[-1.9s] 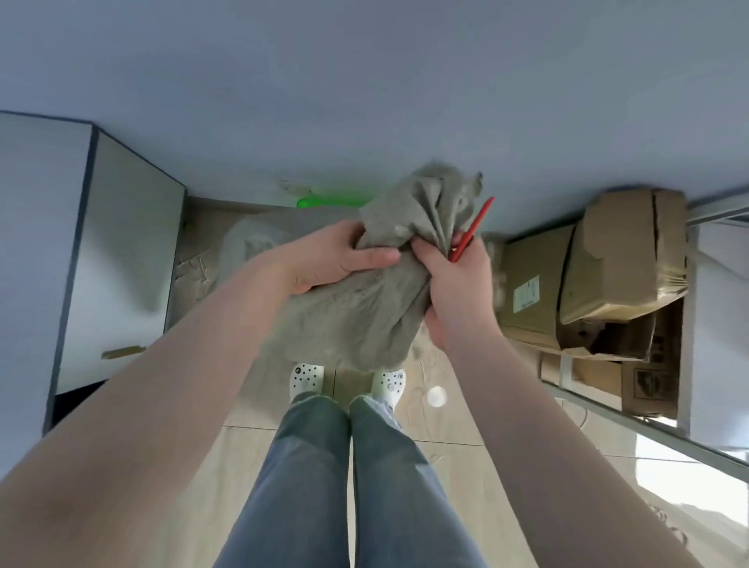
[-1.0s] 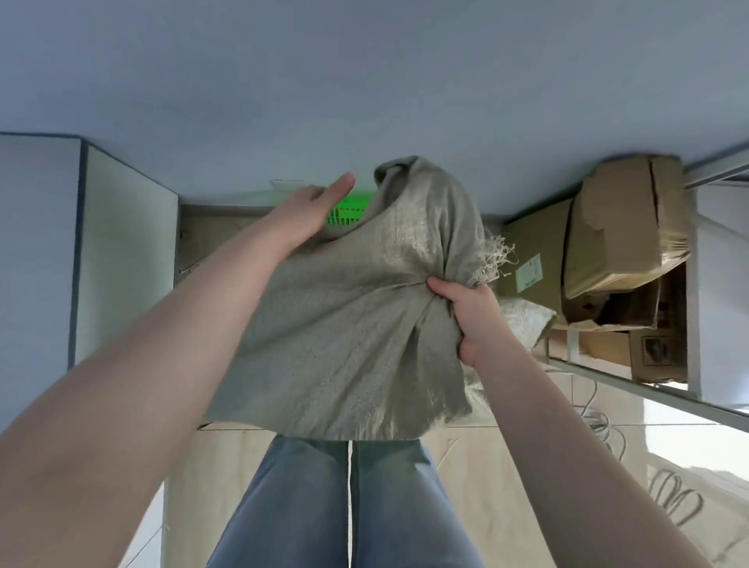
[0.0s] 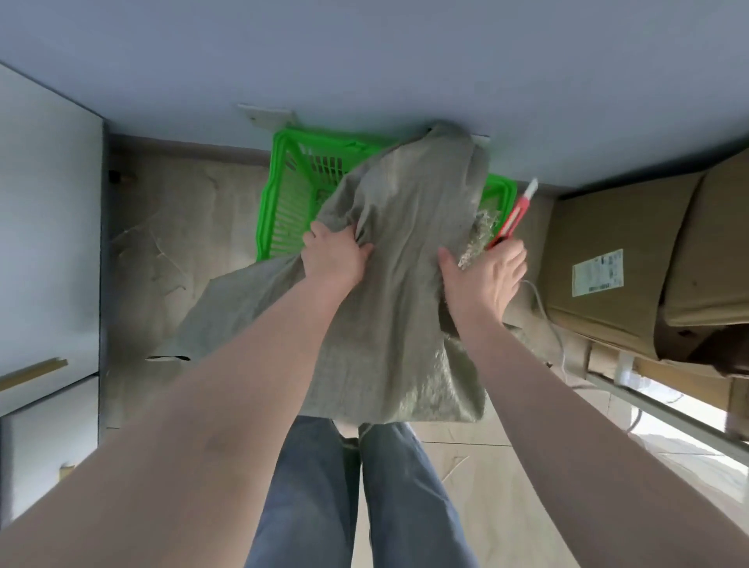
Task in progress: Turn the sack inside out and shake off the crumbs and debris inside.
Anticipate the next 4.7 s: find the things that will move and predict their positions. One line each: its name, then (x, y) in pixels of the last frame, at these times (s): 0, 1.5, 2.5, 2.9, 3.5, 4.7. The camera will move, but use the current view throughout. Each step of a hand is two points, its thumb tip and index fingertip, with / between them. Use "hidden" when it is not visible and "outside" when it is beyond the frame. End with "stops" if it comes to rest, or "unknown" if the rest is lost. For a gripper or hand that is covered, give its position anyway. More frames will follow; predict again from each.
gray-green woven sack: (374, 293) (358, 305) (325, 396) (361, 364) (389, 371) (402, 375)
red utility knife: (513, 219) (476, 265) (538, 319) (548, 329) (503, 287) (538, 321)
left hand: (368, 243)/(346, 231) (299, 302)/(240, 259) (266, 301)/(204, 308) (265, 297)/(246, 318) (412, 302)/(347, 279) (344, 314)/(304, 301)
right hand: (440, 252)/(495, 247) (458, 305)/(474, 294) (510, 376)/(522, 354) (534, 383)/(546, 363) (491, 340)/(499, 321) (494, 357)/(484, 339)

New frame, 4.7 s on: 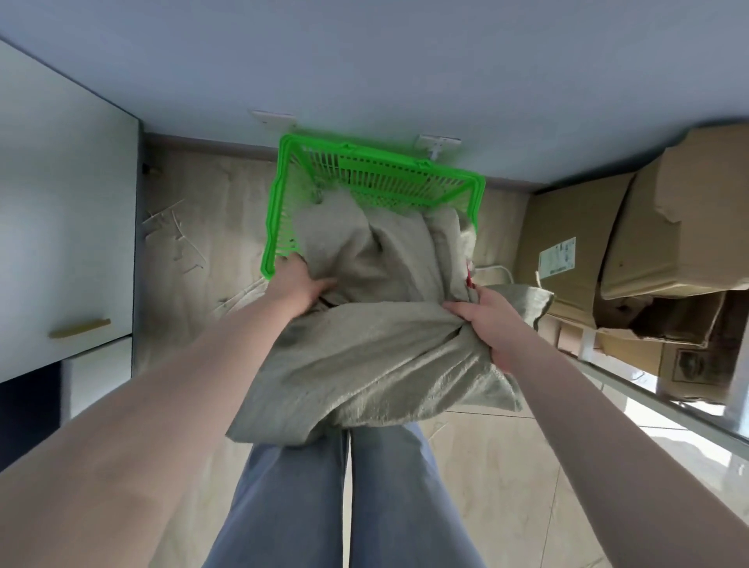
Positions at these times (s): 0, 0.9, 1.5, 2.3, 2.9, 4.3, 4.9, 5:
gray-green woven sack: (374, 322) (373, 309) (380, 295) (380, 303) (378, 317) (394, 323) (380, 318) (384, 312)
red utility knife: (470, 280) (451, 286) (463, 299) (416, 307) (429, 314) (444, 323) (464, 287) (478, 276)
left hand: (332, 277)/(303, 269) (346, 268)/(313, 241) (320, 265)/(290, 221) (374, 239)/(340, 224) (351, 277)/(360, 226) (356, 277)/(376, 262) (335, 274)/(326, 271) (332, 312)/(321, 302)
right hand: (438, 306)/(434, 295) (413, 306)/(419, 286) (421, 310)/(427, 309) (384, 340)/(382, 310) (397, 346)/(394, 315) (413, 350)/(406, 321) (431, 319)/(430, 303) (442, 301)/(445, 297)

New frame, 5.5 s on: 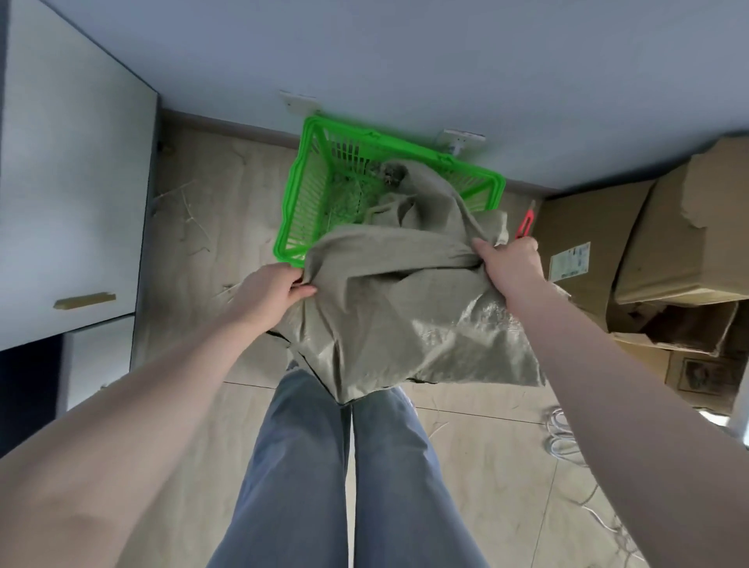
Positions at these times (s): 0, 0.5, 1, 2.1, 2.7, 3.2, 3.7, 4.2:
gray-green woven sack: (404, 293) (381, 255) (385, 245) (417, 227) (407, 229) (400, 217) (416, 222) (413, 291)
red utility knife: (525, 225) (480, 198) (499, 174) (483, 180) (497, 236) (598, 207) (525, 222) (509, 275)
left hand: (316, 291)/(294, 292) (280, 197)/(266, 175) (339, 232)/(316, 215) (421, 250)/(414, 178) (408, 222)/(385, 226) (382, 181)/(348, 150) (478, 319)/(490, 304) (449, 206)/(430, 123)
right hand: (478, 237)/(504, 254) (430, 247)/(483, 230) (439, 206)/(489, 201) (439, 224)/(474, 204) (424, 285)/(481, 271) (529, 264)/(554, 243) (451, 229)/(485, 237) (441, 319)/(459, 285)

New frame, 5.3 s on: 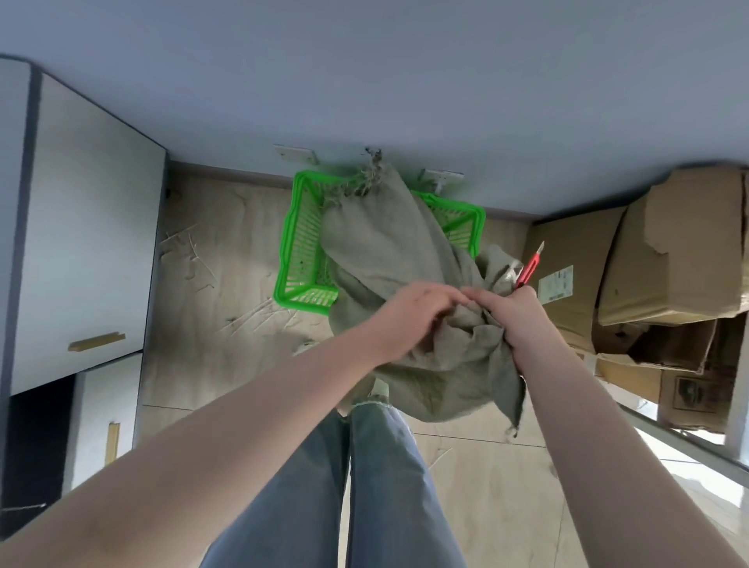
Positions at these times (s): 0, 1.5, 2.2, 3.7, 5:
gray-green woven sack: (410, 293) (438, 314) (447, 313) (405, 317) (381, 302)
red utility knife: (529, 268) (559, 254) (568, 243) (484, 235) (442, 233)
left hand: (449, 300)/(477, 318) (365, 273)/(354, 269) (339, 251)/(335, 260) (385, 284)/(394, 290) (396, 298)/(392, 275)
right hand: (459, 284)/(484, 293) (499, 292)/(500, 287) (520, 294)/(516, 283) (413, 262)/(428, 249) (435, 247)/(400, 253)

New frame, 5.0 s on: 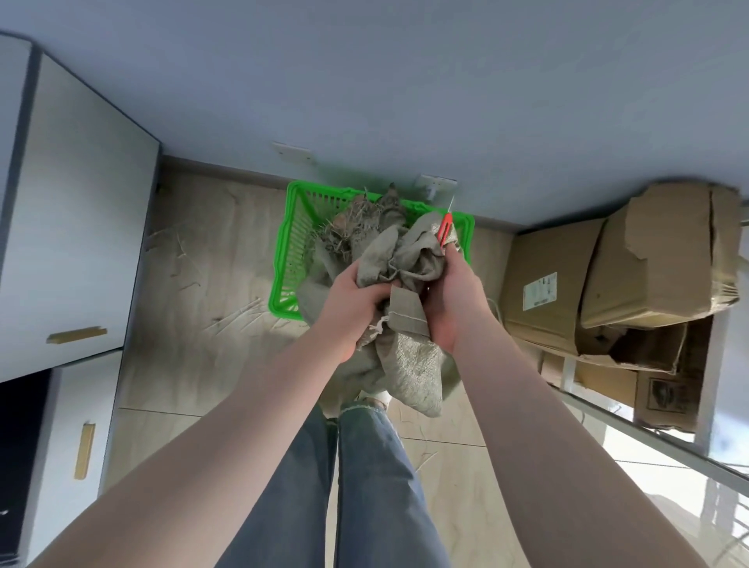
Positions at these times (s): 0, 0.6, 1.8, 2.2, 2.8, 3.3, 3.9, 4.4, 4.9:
gray-green woven sack: (386, 293) (384, 291) (443, 312) (443, 287) (406, 278) (426, 281) (439, 284) (433, 286) (433, 304)
red utility knife: (446, 228) (411, 244) hidden hidden (441, 239) (469, 213) (509, 176) (540, 212) (499, 238)
left hand: (402, 289)/(399, 265) (392, 252)/(392, 242) (411, 275)/(417, 288) (379, 313)/(376, 351) (406, 270)/(439, 280) (405, 235)/(394, 213) (359, 267)/(329, 259) (394, 269)/(398, 271) (404, 259)/(400, 247)
right hand: (440, 241)/(405, 247) (396, 277)/(393, 248) (485, 267)/(486, 257) (519, 253)/(509, 241) (405, 298)/(423, 278) (450, 297)/(457, 277) (461, 271)/(467, 238) (471, 278)/(489, 254) (463, 309)/(469, 282)

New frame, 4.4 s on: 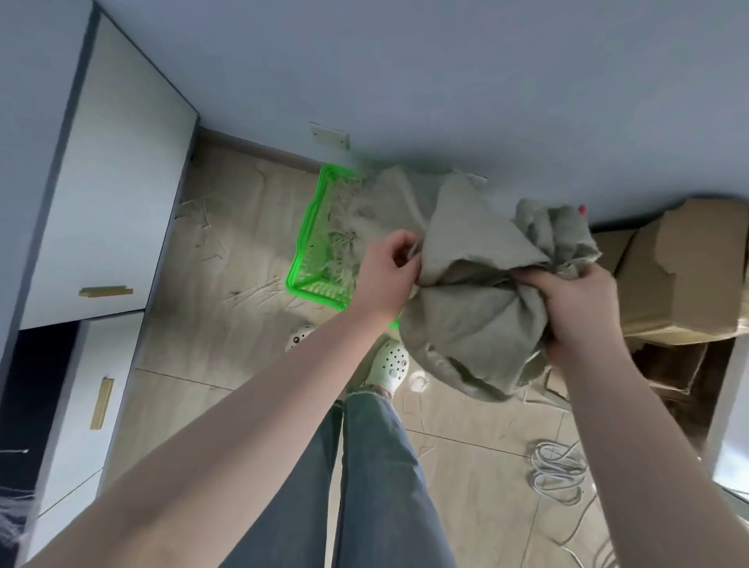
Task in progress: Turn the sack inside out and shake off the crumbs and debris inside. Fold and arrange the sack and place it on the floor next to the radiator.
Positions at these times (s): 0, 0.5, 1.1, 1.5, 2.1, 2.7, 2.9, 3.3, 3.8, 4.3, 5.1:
gray-green woven sack: (462, 275) (457, 296) (453, 279) (447, 280) (442, 277) (485, 281) (482, 280) (506, 286) (514, 273) (608, 269) (550, 285)
red utility knife: (582, 211) (534, 234) (534, 250) (534, 259) (513, 227) (603, 249) (587, 241) (651, 245) (664, 222) outside (726, 271)
left hand: (424, 256)/(428, 258) (431, 249)/(427, 238) (490, 278)/(471, 232) (463, 251)/(445, 232) (451, 233)/(457, 258) (435, 257)/(426, 243) (425, 252)/(408, 241) (401, 205)/(389, 202) (464, 224)/(467, 225) (345, 221)/(342, 209) (501, 176)/(539, 194)
right hand: (503, 271)/(522, 249) (490, 301)/(497, 275) (451, 266)/(453, 249) (501, 247)/(487, 252) (450, 240)/(461, 236) (521, 251)/(535, 245) (509, 246)/(524, 240) (562, 253)/(569, 240) (564, 236)/(575, 214) (733, 227)/(718, 198) (621, 223)/(599, 230)

